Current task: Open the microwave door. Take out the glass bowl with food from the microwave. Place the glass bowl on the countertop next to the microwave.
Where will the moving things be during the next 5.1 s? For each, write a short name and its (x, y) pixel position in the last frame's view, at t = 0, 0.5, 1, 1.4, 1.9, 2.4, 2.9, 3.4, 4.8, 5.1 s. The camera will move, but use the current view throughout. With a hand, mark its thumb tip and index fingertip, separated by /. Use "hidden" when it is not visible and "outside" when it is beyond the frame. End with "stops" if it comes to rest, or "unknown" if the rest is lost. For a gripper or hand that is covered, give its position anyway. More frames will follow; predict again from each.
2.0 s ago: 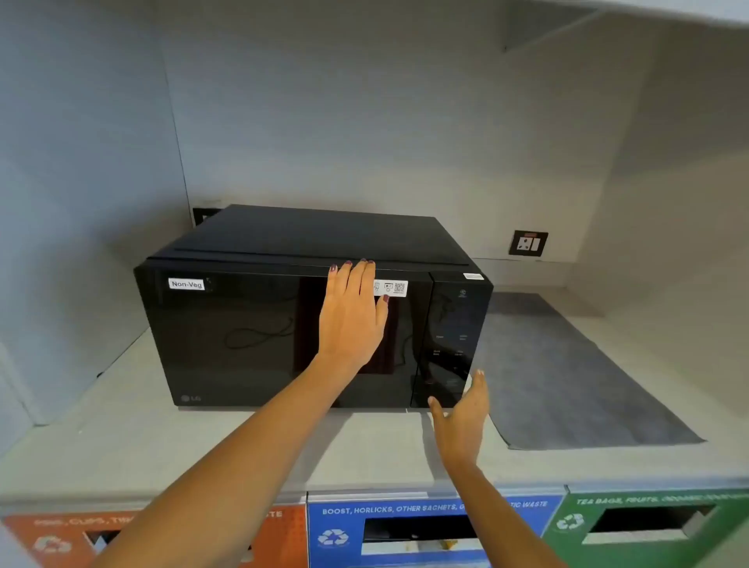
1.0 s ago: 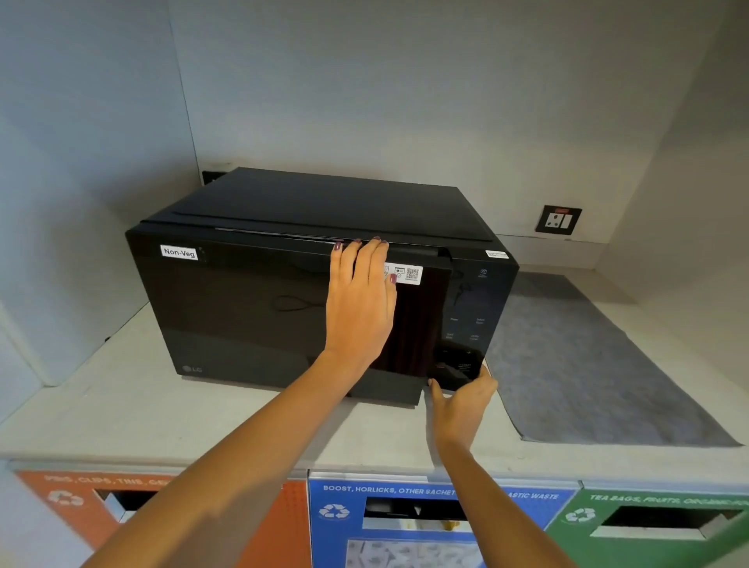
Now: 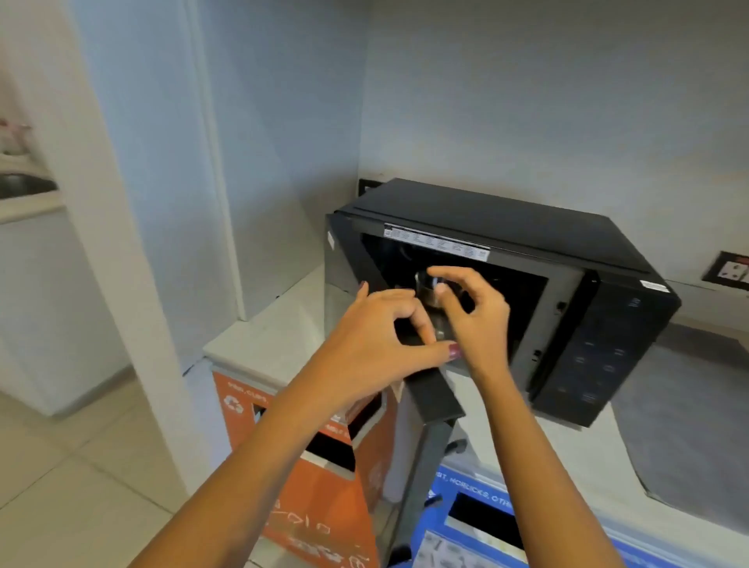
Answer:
black microwave door: (380, 392) (282, 398) (236, 372) (222, 385) (224, 348) stops
glass bowl with yellow food: (431, 289) (431, 289) (431, 289) (431, 289) (431, 289) (431, 289) (441, 283) (442, 289) (649, 425) (708, 432)
left hand: (453, 344)/(433, 346) (279, 326)/(318, 278) (271, 298)/(241, 248) (283, 311)/(268, 259) (379, 335)/(369, 304) (423, 299)/(412, 273) (432, 302)/(424, 271) (432, 308)/(425, 276) (629, 451)/(629, 388) (696, 457)/(687, 398)
right hand: (444, 285)/(434, 272) (306, 281)/(294, 253) (272, 297)/(271, 247) (316, 300)/(321, 263) (436, 325)/(440, 303) (450, 309)/(468, 287) (441, 305)/(458, 278) (439, 312)/(459, 286) (638, 473)/(693, 435) (701, 474)/outside

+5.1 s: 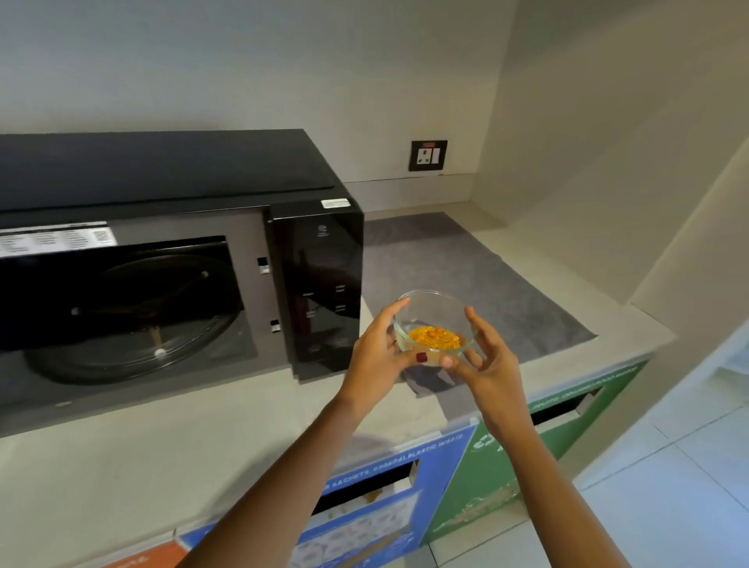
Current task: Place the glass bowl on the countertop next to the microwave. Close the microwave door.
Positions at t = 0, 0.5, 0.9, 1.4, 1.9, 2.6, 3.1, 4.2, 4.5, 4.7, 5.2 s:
black microwave door: outside outside outside outside outside outside outside outside (103, 447) (155, 410) (164, 355)
glass bowl with yellow food: (433, 327) (449, 277) (446, 262) (444, 268) stops
left hand: (432, 354)/(412, 301) (451, 295)/(423, 255) (446, 274)/(420, 242) (443, 282)/(418, 248) (436, 272)/(435, 254) (307, 329)/(332, 288) outside unknown
right hand: (441, 364)/(465, 312) (452, 302)/(472, 267) (449, 278)/(466, 248) (449, 286)/(465, 257) (483, 282)/(475, 255) (396, 304)/(374, 266) outside unknown

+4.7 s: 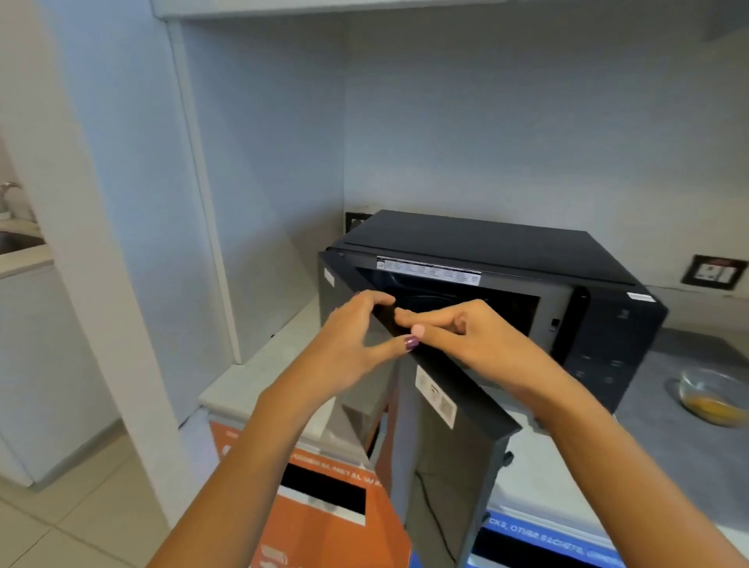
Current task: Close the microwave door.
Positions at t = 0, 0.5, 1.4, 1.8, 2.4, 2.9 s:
black microwave door: (400, 401) (427, 358) (429, 337) stops
left hand: (416, 337)/(399, 301) (475, 315)/(468, 283) (478, 290)/(475, 262) (470, 288)/(475, 263) stops
right hand: (408, 331)/(394, 315) (519, 342)/(511, 299) (542, 314)/(552, 271) (539, 315)/(553, 276) (542, 311)/(554, 277) (538, 305)/(554, 280)

